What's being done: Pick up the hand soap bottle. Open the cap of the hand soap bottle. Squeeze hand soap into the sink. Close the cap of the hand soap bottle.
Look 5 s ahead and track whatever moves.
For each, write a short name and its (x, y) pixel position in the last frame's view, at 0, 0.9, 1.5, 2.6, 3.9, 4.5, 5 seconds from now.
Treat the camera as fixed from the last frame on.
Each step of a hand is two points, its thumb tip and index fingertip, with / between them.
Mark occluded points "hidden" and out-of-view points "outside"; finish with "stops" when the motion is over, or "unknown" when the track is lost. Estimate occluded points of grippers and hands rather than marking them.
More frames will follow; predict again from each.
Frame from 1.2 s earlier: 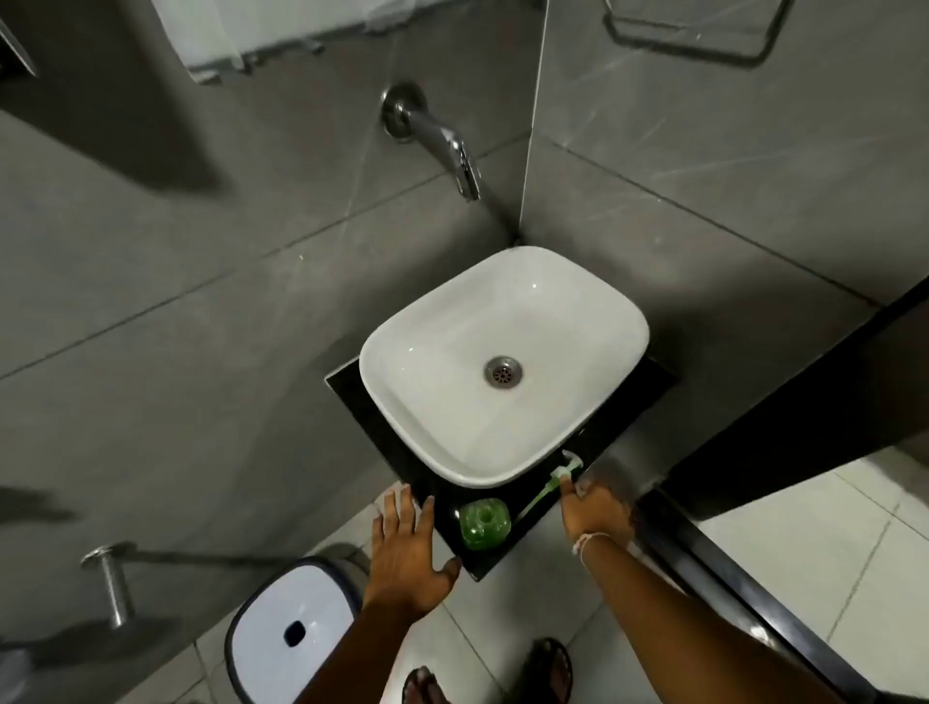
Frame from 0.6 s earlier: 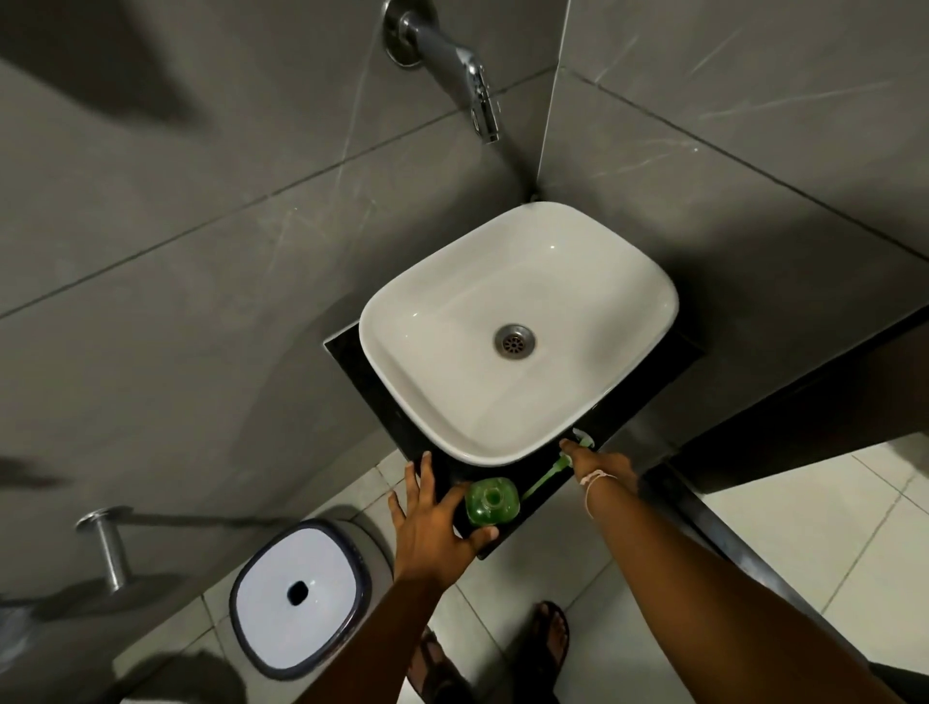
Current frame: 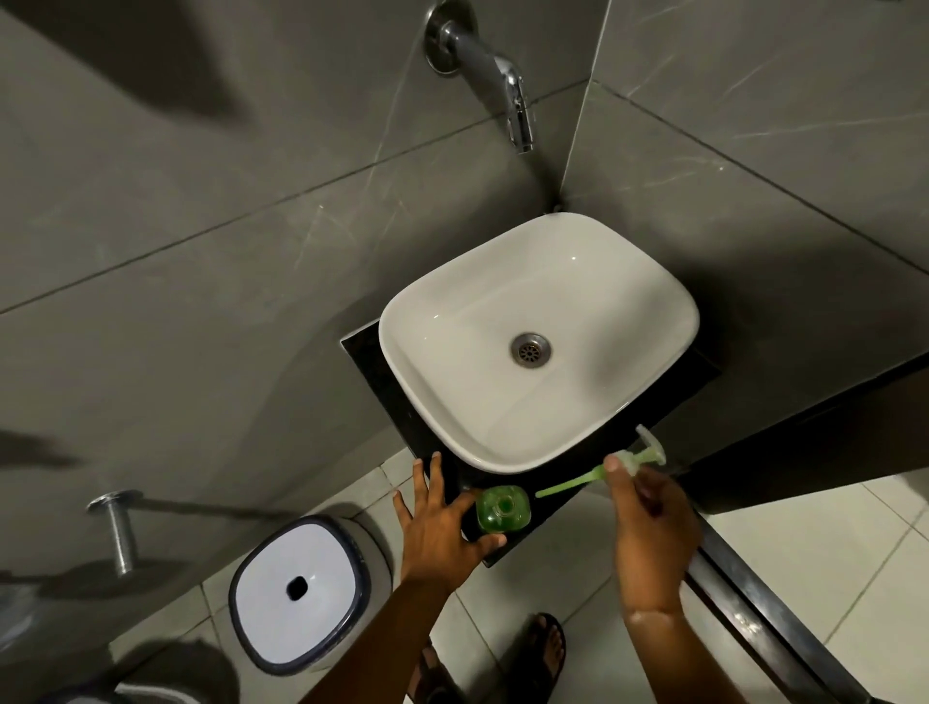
white and green soap pump cap with tube: (620, 464) (522, 493) (506, 502) (508, 507) (507, 498) stops
right hand: (612, 464)/(614, 479) (510, 504)/(536, 490) (483, 513)/(519, 507) (497, 519)/(507, 482) (489, 514)/(506, 483) (494, 517)/(500, 489) (528, 509)/(538, 465)

